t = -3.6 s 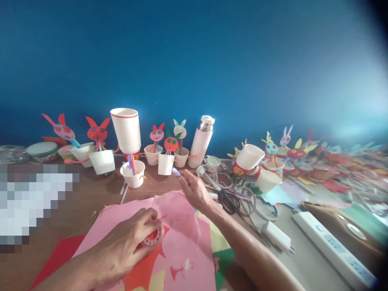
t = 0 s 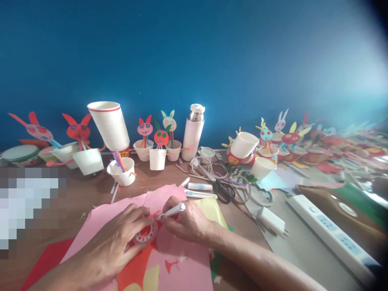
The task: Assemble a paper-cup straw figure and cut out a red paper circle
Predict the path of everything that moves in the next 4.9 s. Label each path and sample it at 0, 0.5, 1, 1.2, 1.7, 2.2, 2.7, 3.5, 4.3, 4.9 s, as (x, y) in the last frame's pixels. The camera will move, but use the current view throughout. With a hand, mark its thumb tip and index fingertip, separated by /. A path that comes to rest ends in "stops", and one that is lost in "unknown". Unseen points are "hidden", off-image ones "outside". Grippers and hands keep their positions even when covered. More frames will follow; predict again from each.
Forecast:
white marker with purple end: (172, 212) (174, 220) (174, 227) (175, 227) (176, 224) (174, 231) (172, 236) (166, 247) (175, 227) (167, 215)
left hand: (146, 238)/(155, 229) (147, 238)/(156, 226) (148, 238)/(157, 231) (150, 237)/(156, 231) (150, 239)/(155, 234) (152, 238)/(155, 234) (153, 240)/(156, 234) (152, 243)/(153, 241) (152, 241)/(155, 237) (149, 241)/(154, 227)
right hand: (166, 218)/(166, 214) (168, 223)/(166, 217) (169, 230)/(166, 226) (169, 232)/(166, 228) (172, 231)/(167, 228) (168, 237)/(164, 233) (165, 242)/(162, 239) (156, 254)/(156, 247) (160, 238)/(159, 236) (161, 230)/(154, 208)

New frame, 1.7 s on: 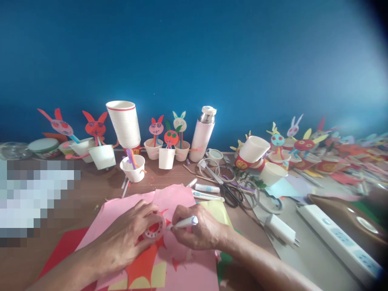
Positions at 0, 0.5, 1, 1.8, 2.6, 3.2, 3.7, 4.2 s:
white marker with purple end: (184, 223) (182, 229) (180, 234) (174, 244) (184, 226) (176, 214) (170, 216) (168, 220)
left hand: (160, 234)/(164, 230) (162, 234)/(164, 231) (163, 236)/(165, 231) (162, 239)/(162, 237) (162, 236)/(164, 233) (158, 236)/(163, 224) (150, 236)/(163, 222) (149, 234)/(164, 215)
right hand: (180, 229)/(176, 226) (176, 235)/(173, 230) (174, 239)/(171, 236) (165, 250)/(165, 243) (170, 234)/(169, 233) (170, 227)/(164, 205) (162, 231)/(158, 207) (165, 231)/(156, 209)

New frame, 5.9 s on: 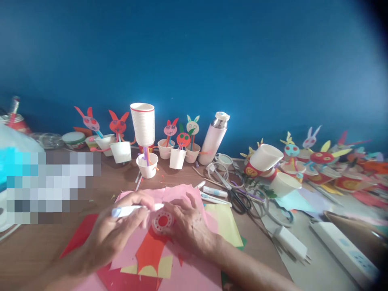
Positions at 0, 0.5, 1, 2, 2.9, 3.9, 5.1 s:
white marker with purple end: (136, 210) (134, 237) (137, 243) (129, 244) (125, 229) (125, 221) (162, 212)
left hand: (144, 210)/(150, 214) (150, 235)/(149, 248) (147, 242)/(149, 253) (142, 240)/(144, 251) (138, 225)/(139, 239) (138, 215)/(141, 227) (160, 230)/(176, 224)
right hand: (160, 234)/(160, 226) (159, 231)/(160, 216) (159, 232)/(162, 208) (161, 230)/(162, 211) (163, 231)/(162, 225) (161, 232)/(162, 226) (166, 224)/(173, 194)

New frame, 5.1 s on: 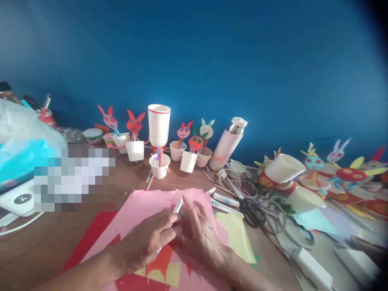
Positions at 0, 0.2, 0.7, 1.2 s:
white marker with purple end: (174, 215) (175, 214) (178, 208) (213, 194)
right hand: (177, 228)/(186, 199) (179, 228)/(186, 198) (180, 232)/(175, 206) (205, 198)/(202, 197)

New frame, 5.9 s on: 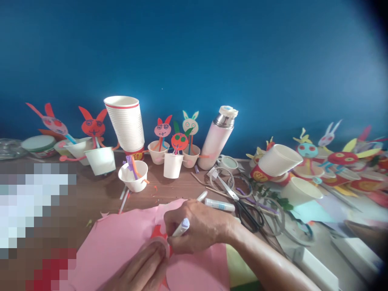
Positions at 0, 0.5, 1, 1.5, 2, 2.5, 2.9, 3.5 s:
small tape roll: hidden hidden hidden (153, 257) (137, 228) (123, 218) (126, 213) (144, 204)
white marker with purple end: (180, 230) (188, 208) (187, 194) (188, 201) (215, 216) (218, 202) (210, 206) (209, 207)
right hand: (174, 245)/(174, 241) (182, 220)/(180, 221) (180, 200)/(176, 200) (179, 204)/(170, 195) (223, 218)/(208, 203) (220, 212)/(211, 209) (219, 215)/(212, 192) (219, 218)/(211, 209)

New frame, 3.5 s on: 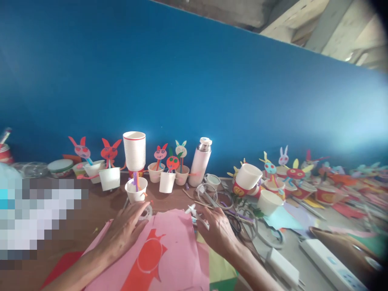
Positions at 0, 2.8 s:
right hand: (203, 222)/(197, 215) (201, 226)/(199, 227)

